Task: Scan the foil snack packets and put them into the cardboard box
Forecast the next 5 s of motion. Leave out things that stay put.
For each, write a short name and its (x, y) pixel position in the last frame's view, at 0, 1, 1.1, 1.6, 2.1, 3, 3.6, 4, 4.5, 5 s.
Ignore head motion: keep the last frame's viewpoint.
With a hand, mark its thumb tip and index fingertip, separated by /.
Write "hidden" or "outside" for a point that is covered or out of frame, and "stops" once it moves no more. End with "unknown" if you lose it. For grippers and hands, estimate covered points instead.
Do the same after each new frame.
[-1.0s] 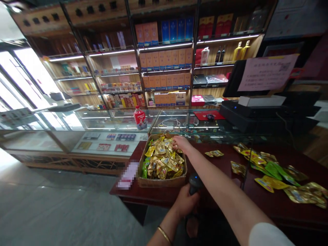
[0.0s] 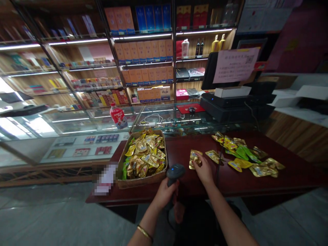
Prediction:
gold foil snack packet: (195, 159) (191, 160) (191, 161) (173, 145) (141, 136) hidden hidden hidden hidden hidden
gold foil snack packet: (214, 156) (214, 156) (214, 156) (214, 156) (214, 156) (202, 169) (195, 160) (194, 160) stops
right hand: (194, 161)/(194, 153) (191, 163)/(191, 157) (190, 163)/(191, 157) (179, 147)/(183, 137) (154, 135)/(156, 130) (207, 166)/(200, 155) (193, 164)/(196, 160) stops

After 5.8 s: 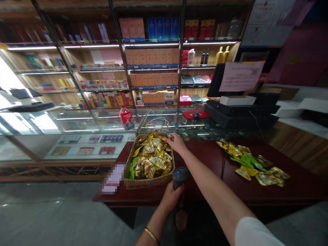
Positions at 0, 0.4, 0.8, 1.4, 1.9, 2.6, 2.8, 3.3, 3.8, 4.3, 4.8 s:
gold foil snack packet: (222, 143) (223, 142) (213, 145) (203, 164) (201, 167) (201, 166) (202, 166) (202, 163) (162, 144) hidden hidden
yellow foil snack packet: (243, 174) (243, 174) (243, 174) (243, 174) (243, 174) (243, 174) (243, 174) (243, 174) (243, 174) (237, 170) (229, 169)
right hand: (170, 139)/(172, 134) (212, 148)/(216, 142) (203, 155)/(209, 150) (202, 169)/(205, 159) (200, 172)/(203, 158) (200, 171)/(203, 159) (201, 170)/(207, 158) (200, 167)/(206, 157) (191, 153)/(191, 148) (232, 176)/(231, 172) (224, 172)/(236, 163)

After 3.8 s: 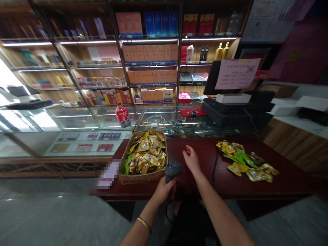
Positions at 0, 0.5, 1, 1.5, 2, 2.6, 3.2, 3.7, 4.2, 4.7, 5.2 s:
black handheld barcode scanner: (174, 170) (173, 170) (173, 171) (175, 183) (179, 183) (172, 177) (171, 176) (171, 177) (177, 180) (180, 182) (173, 176)
yellow foil snack packet: (235, 169) (227, 167) (218, 165) (197, 161) (197, 161) (177, 151) (151, 160) stops
yellow foil snack packet: (221, 146) (221, 146) (221, 146) (221, 146) (221, 146) (221, 146) (221, 146) (193, 158) (197, 159) (197, 159) (182, 151)
left hand: (177, 178)/(175, 183) (177, 179)/(175, 182) (177, 179)/(175, 183) (182, 193)/(178, 196) (185, 195)/(181, 199) (175, 187)/(173, 187) (175, 185)/(172, 188) (175, 187)/(172, 188) (183, 194)/(179, 194) (185, 198)/(183, 197) (175, 187)/(174, 186)
right hand: (183, 150)/(185, 146) (222, 172)/(222, 168) (214, 169)/(226, 160) (196, 165)/(198, 162) (194, 166)/(198, 162) (177, 154)/(177, 152) (204, 144)/(211, 140) (194, 165)/(193, 157) (200, 163)/(198, 160) (201, 163)/(199, 160) (186, 153)/(185, 151)

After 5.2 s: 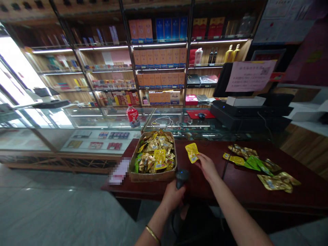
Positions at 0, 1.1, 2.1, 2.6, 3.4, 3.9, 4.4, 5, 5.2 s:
black handheld barcode scanner: (182, 176) (181, 176) (182, 177) (178, 177) (174, 182) (180, 180) (179, 179) (180, 181) (184, 181)
yellow foil snack packet: (192, 152) (152, 146) stops
yellow foil snack packet: (235, 160) (209, 163) (197, 166) (196, 169) (197, 161) (166, 152) stops
gold foil snack packet: (235, 149) (235, 149) (235, 149) (235, 149) (235, 149) (235, 149) (219, 146) (200, 165) (203, 167)
left hand: (185, 188)/(183, 187) (185, 185)/(183, 187) (186, 190)/(184, 188) (183, 187)/(180, 191) (180, 193)/(177, 194) (185, 189)/(181, 192) (184, 187)/(180, 192) (187, 191)/(183, 193) (189, 195)/(185, 194)
right hand: (196, 154)/(195, 153) (201, 170)/(196, 163) (200, 170)/(201, 166) (199, 172)/(199, 168) (198, 163)/(200, 159) (204, 147)/(206, 144) (211, 152)/(216, 148) (203, 169)/(205, 161) (205, 170)/(207, 165)

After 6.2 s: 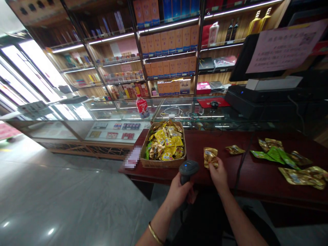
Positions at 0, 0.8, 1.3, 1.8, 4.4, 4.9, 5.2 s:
black handheld barcode scanner: (189, 169) (187, 166) (180, 170) (118, 160) hidden hidden hidden
gold foil snack packet: (210, 157) (209, 157) (176, 138) (170, 132) hidden hidden hidden
left hand: (194, 182)/(190, 178) (193, 178)/(190, 178) (187, 180)/(184, 182) (125, 163)/(124, 163) (132, 163)/(131, 159) (133, 162)/(131, 157) (153, 186)/(155, 180)
right hand: (209, 161)/(212, 157) (209, 162)/(212, 157) (175, 138)/(178, 132) (209, 160)/(209, 155) unknown

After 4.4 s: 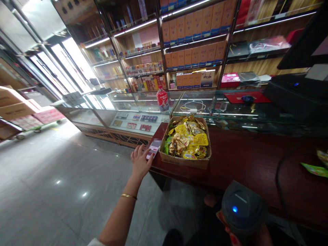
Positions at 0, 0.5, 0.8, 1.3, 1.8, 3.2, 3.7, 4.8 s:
black handheld barcode scanner: hidden hidden hidden (200, 192) (210, 187) (219, 182) (211, 186) (219, 187)
gold foil snack packet: hidden hidden hidden (249, 199) (243, 169) (238, 170) (241, 162) (189, 138)
left hand: (152, 154)/(151, 150) (153, 153)/(151, 148) (175, 182)/(178, 176) (219, 207)/(216, 191) (220, 200)/(216, 205) (231, 196)/(223, 198) (221, 199)/(215, 201) (230, 200)/(220, 205)

